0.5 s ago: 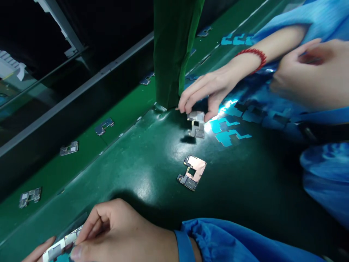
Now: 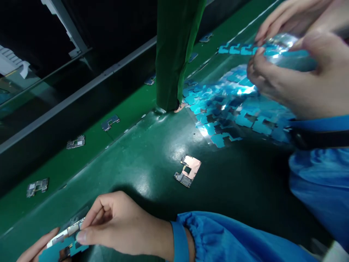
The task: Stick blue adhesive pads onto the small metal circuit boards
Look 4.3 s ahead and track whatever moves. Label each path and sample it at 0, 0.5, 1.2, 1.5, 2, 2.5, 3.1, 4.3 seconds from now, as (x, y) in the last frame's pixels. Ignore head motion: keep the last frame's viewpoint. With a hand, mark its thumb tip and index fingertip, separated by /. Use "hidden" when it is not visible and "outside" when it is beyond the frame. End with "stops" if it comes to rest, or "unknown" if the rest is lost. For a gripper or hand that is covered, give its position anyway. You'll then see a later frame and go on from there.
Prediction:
small metal circuit board with copper side: hidden (80, 228) (75, 251) (70, 257) (71, 257) (73, 253) (77, 249) (77, 249)
blue adhesive pad: (61, 249) outside (70, 253) (73, 251) (73, 251) (72, 250) (71, 252) (75, 248)
right hand: outside/(83, 230) outside/(83, 231) (70, 249)/(92, 239) (73, 249)/(94, 238) (72, 250)/(93, 237) (73, 247)/(93, 238) (73, 246)/(91, 238) (76, 242)/(93, 237)

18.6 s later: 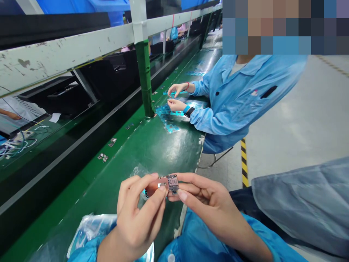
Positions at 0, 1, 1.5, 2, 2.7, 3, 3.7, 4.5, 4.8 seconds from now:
small metal circuit board with copper side: (163, 185) (165, 180) (164, 177) (157, 186) (130, 193) (127, 186) (122, 185) (113, 185) (112, 185)
left hand: (157, 195)/(165, 191) (159, 190)/(166, 185) (159, 185)/(166, 180) (153, 193)/(154, 188) (125, 205)/(129, 196) (123, 200)/(126, 191) (120, 197)/(122, 188) (111, 197)/(115, 188) (110, 198)/(114, 188)
right hand: (175, 191)/(167, 176) (172, 183)/(163, 172) (173, 179)/(162, 169) (165, 188)/(159, 179) (137, 188)/(125, 187) (133, 182)/(123, 182) (124, 179)/(119, 184) (115, 181)/(113, 185) (113, 181)/(117, 183)

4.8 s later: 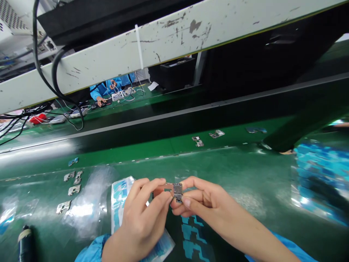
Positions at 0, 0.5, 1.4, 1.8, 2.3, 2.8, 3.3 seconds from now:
small metal circuit board with copper side: (170, 191) (164, 185) (155, 170) (155, 171) (154, 174) (154, 172) (149, 170)
left hand: (160, 197)/(170, 196) (156, 191)/(165, 190) (153, 191)/(160, 184) (155, 193)/(162, 184) (151, 184)/(158, 182) (152, 186)/(160, 183) (149, 186)/(157, 183)
right hand: (176, 193)/(175, 194) (168, 191)/(173, 188) (162, 181)/(155, 167) (168, 190)/(153, 175) (161, 182)/(152, 169) (158, 179)/(153, 166) (156, 178)/(147, 168)

